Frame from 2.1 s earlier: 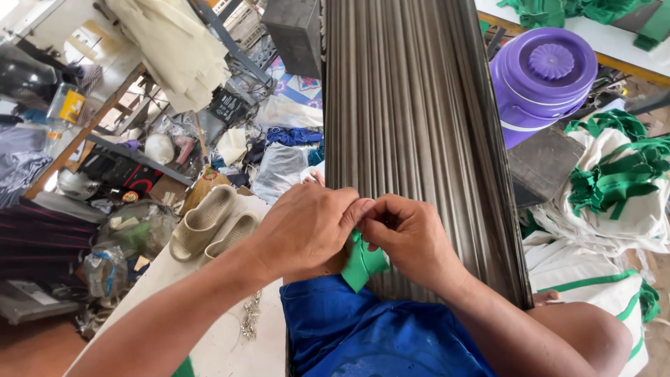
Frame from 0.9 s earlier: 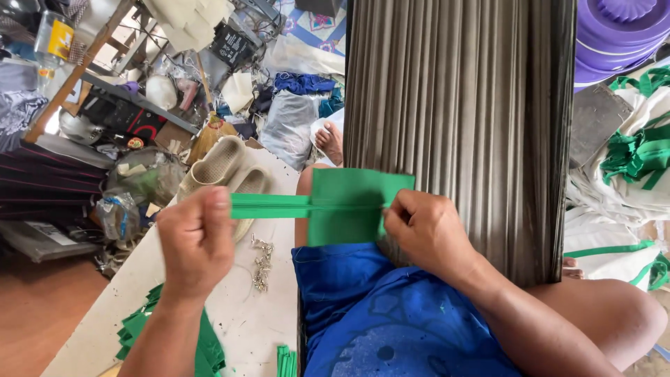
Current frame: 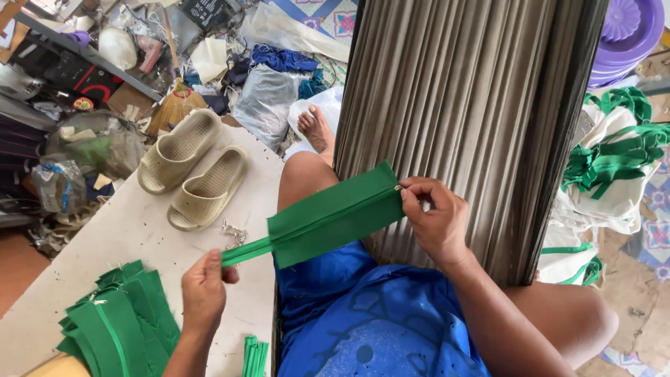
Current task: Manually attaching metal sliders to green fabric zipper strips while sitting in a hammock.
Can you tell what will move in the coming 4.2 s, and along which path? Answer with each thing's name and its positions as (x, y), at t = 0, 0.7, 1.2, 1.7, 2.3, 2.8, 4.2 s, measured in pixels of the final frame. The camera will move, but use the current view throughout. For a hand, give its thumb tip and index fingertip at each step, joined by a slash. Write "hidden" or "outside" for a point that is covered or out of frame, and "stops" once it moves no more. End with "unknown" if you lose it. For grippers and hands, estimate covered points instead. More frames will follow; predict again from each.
green fabric zipper strip: (330, 216) (345, 213) (349, 212) (282, 252) (115, 344) stops
green fabric zipper strip: hidden outside outside outside outside outside (327, 216)
left hand: (214, 251)/(232, 274) (242, 246)/(255, 259) (268, 248)/(248, 225) (281, 271)/(280, 253) (152, 365)/(144, 364) outside/(249, 376) (395, 292)/(396, 283)
right hand: (408, 190)/(410, 192) (415, 177)/(427, 165) (411, 182)/(419, 169) (403, 183)/(410, 161) (460, 166)/(456, 162) (409, 185)/(411, 179) (447, 245)/(469, 221)

